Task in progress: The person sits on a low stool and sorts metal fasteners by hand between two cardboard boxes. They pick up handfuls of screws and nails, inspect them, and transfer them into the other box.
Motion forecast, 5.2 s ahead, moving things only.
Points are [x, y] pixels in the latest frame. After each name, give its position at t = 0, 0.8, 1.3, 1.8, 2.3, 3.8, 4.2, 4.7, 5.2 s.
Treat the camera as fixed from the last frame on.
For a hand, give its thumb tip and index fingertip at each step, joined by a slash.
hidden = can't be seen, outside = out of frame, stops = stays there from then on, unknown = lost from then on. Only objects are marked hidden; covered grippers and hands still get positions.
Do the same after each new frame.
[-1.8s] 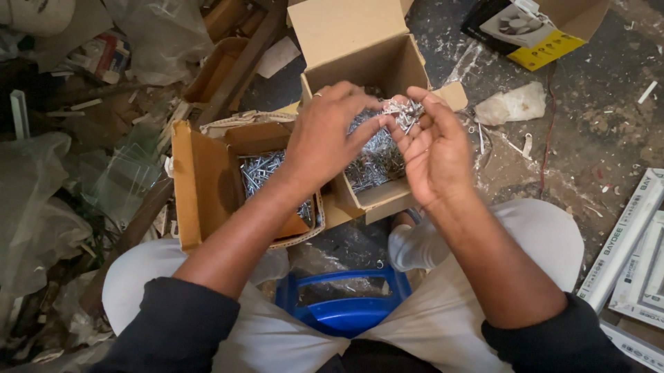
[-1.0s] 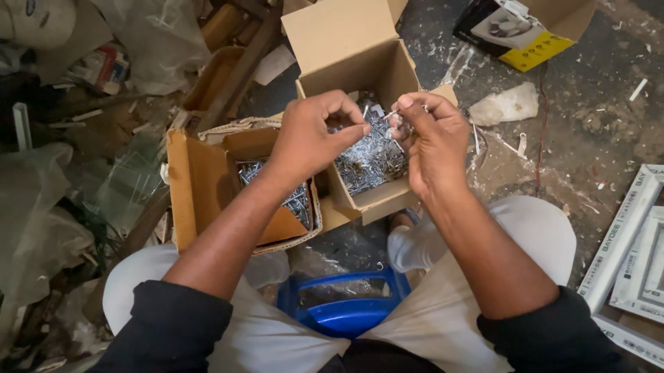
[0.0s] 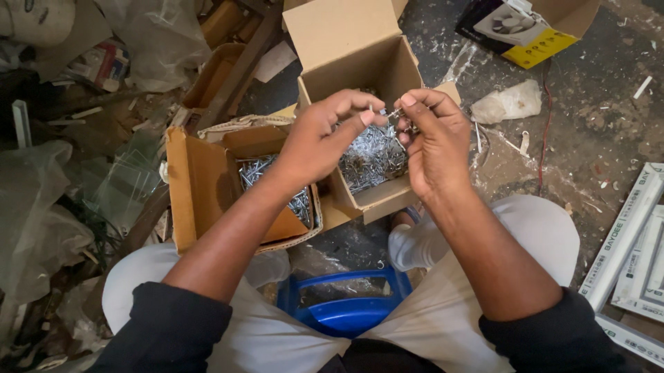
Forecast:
first handful of silver screws: [409, 126] [407, 127] [407, 127] [398, 134] [399, 136] [392, 147] [391, 138] stops
long silver screw: [392, 113] [392, 114] [391, 114] [381, 122] [372, 116] hidden hidden hidden hidden
long silver screw: hidden hidden hidden hidden hidden [380, 126] [367, 114] hidden hidden
left hand: [371, 117]/[380, 111] [342, 135]/[354, 126] [298, 136]/[297, 124] [374, 146]/[363, 130] [362, 127]/[357, 128] [374, 132]/[374, 122] [355, 119]/[354, 113] [312, 158]/[298, 157] [337, 127]/[331, 113]
right hand: [408, 100]/[412, 95] [408, 100]/[412, 97] [406, 102]/[411, 98] [397, 109]/[399, 105] [397, 108]/[390, 110] [392, 112]/[385, 108] [399, 111]/[387, 109] [405, 116]/[404, 100] [417, 98]/[396, 103]

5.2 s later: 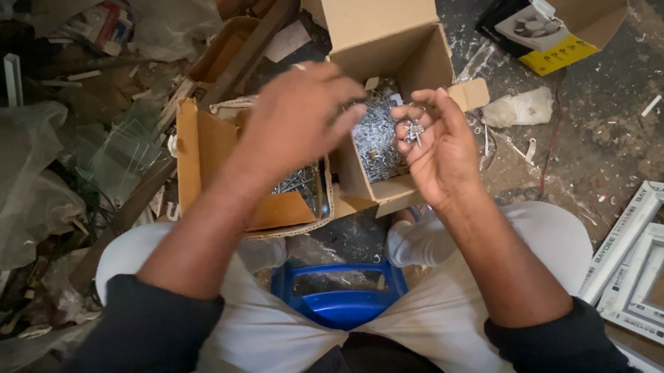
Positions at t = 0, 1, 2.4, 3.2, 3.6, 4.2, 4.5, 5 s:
first handful of silver screws: [413, 132] [401, 131] [398, 131] [402, 127] [401, 127] stops
left hand: [360, 115]/[354, 99] [363, 112]/[360, 98] [399, 151]/[405, 124] [345, 134]/[344, 118] [391, 154]/[399, 144] [343, 146]/[343, 140] [358, 138]/[356, 128] [387, 143]/[386, 131]
right hand: [443, 93]/[419, 96] [453, 88]/[412, 91] [450, 93]/[407, 93] [461, 91]/[416, 89] [453, 97]/[402, 94] [467, 90]/[416, 89] [473, 92]/[418, 86] [464, 97]/[407, 87]

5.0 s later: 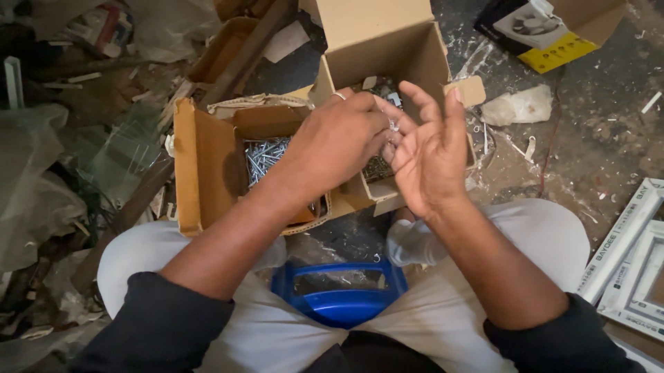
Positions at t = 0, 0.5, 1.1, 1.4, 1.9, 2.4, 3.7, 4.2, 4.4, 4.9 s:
left hand: [384, 141]/[383, 130] [380, 113]/[383, 113] [386, 133]/[379, 126] [381, 117]/[378, 113] [324, 75]/[327, 92] [312, 112]/[307, 128] [307, 110]/[299, 99] [351, 136]/[369, 113] [358, 129]/[371, 117] [358, 115]/[367, 110]
right hand: [460, 95]/[404, 86] [464, 91]/[406, 86] [463, 94]/[405, 85] [466, 92]/[408, 82] [469, 80]/[440, 63] [497, 77]/[449, 72] [441, 95]/[434, 86] [390, 96]/[392, 90] [369, 97]/[370, 87] [358, 122]/[356, 93]

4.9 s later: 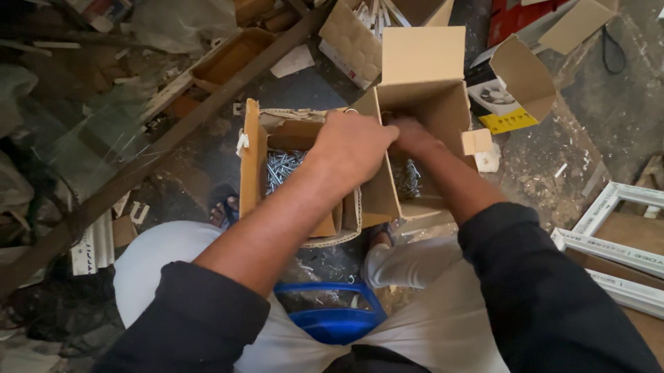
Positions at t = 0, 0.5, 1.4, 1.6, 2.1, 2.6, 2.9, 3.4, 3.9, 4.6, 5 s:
second handful of silver screws: hidden hidden [400, 144] [406, 145] [420, 159] [418, 167] [413, 167] [408, 179] [417, 167] stops
long silver screw: hidden hidden hidden hidden [416, 176] [408, 182] [403, 186] [405, 187] [407, 187] [407, 184] [409, 161]
left hand: [376, 144]/[383, 141] [377, 145]/[383, 141] [381, 150]/[386, 140] [372, 156]/[380, 143] [411, 155]/[417, 134] [411, 167]/[423, 149] [411, 165]/[420, 152] [398, 154]/[399, 144] [338, 158]/[341, 152] [410, 201]/[407, 186] [398, 167]/[391, 170]
right hand: [366, 150]/[365, 124] [372, 165]/[369, 149] [383, 151]/[377, 135] [407, 136]/[412, 126] [430, 158]/[432, 147] [432, 149]/[422, 149] [438, 148]/[415, 147] [413, 153]/[405, 157] [448, 146]/[417, 143] [458, 151]/[421, 144] [461, 150]/[425, 144]

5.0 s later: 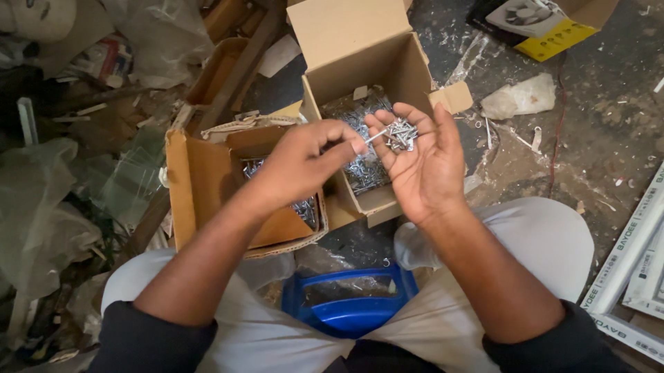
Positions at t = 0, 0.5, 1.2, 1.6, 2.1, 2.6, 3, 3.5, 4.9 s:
second handful of silver screws: [400, 135] [402, 133] [393, 138] [391, 140] [390, 141] [399, 147] [391, 152] [402, 139] [388, 143]
long silver screw: [375, 137] [295, 142] hidden hidden hidden hidden hidden hidden hidden
long silver screw: hidden hidden hidden hidden [375, 121] [382, 109] [374, 121] hidden hidden
left hand: [360, 148]/[359, 152] [287, 151]/[283, 142] [382, 168]/[384, 149] [369, 140]/[375, 126] [357, 123]/[361, 113] [338, 124]/[348, 101] [359, 123]/[361, 105] [348, 130]/[337, 132] [362, 131]/[364, 119]
right hand: [444, 105]/[400, 109] [445, 103]/[403, 108] [439, 108]/[391, 111] [434, 109]/[387, 114] [420, 110]/[387, 114] [403, 120]/[396, 117] [395, 124]/[385, 123] [440, 104]/[396, 111] [433, 107]/[380, 114]

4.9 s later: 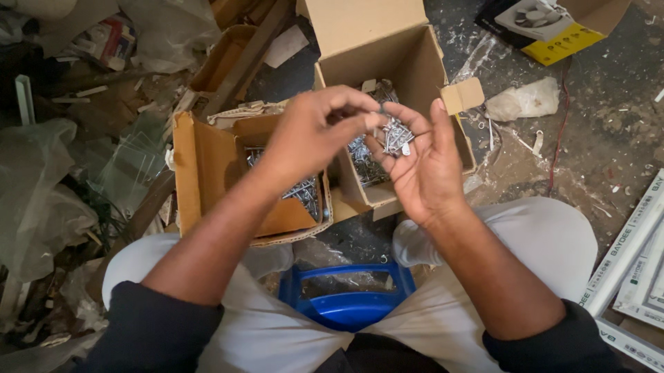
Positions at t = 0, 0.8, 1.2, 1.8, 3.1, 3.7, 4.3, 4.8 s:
second handful of silver screws: [396, 137] [397, 136] [390, 144] [393, 139] [395, 138] [396, 137] [395, 138] [391, 149]
left hand: [372, 122]/[374, 111] [358, 138]/[363, 124] [384, 133]/[386, 122] [364, 116]/[373, 106] [376, 137]/[378, 129] [382, 159]/[373, 148] [366, 126]/[357, 127] [380, 149]/[396, 120]
right hand: [444, 102]/[390, 107] [446, 103]/[390, 108] [436, 105]/[379, 108] [423, 107]/[386, 108] [439, 104]/[388, 108] [444, 104]/[390, 106] [443, 104]/[390, 109] [430, 108]/[375, 113]

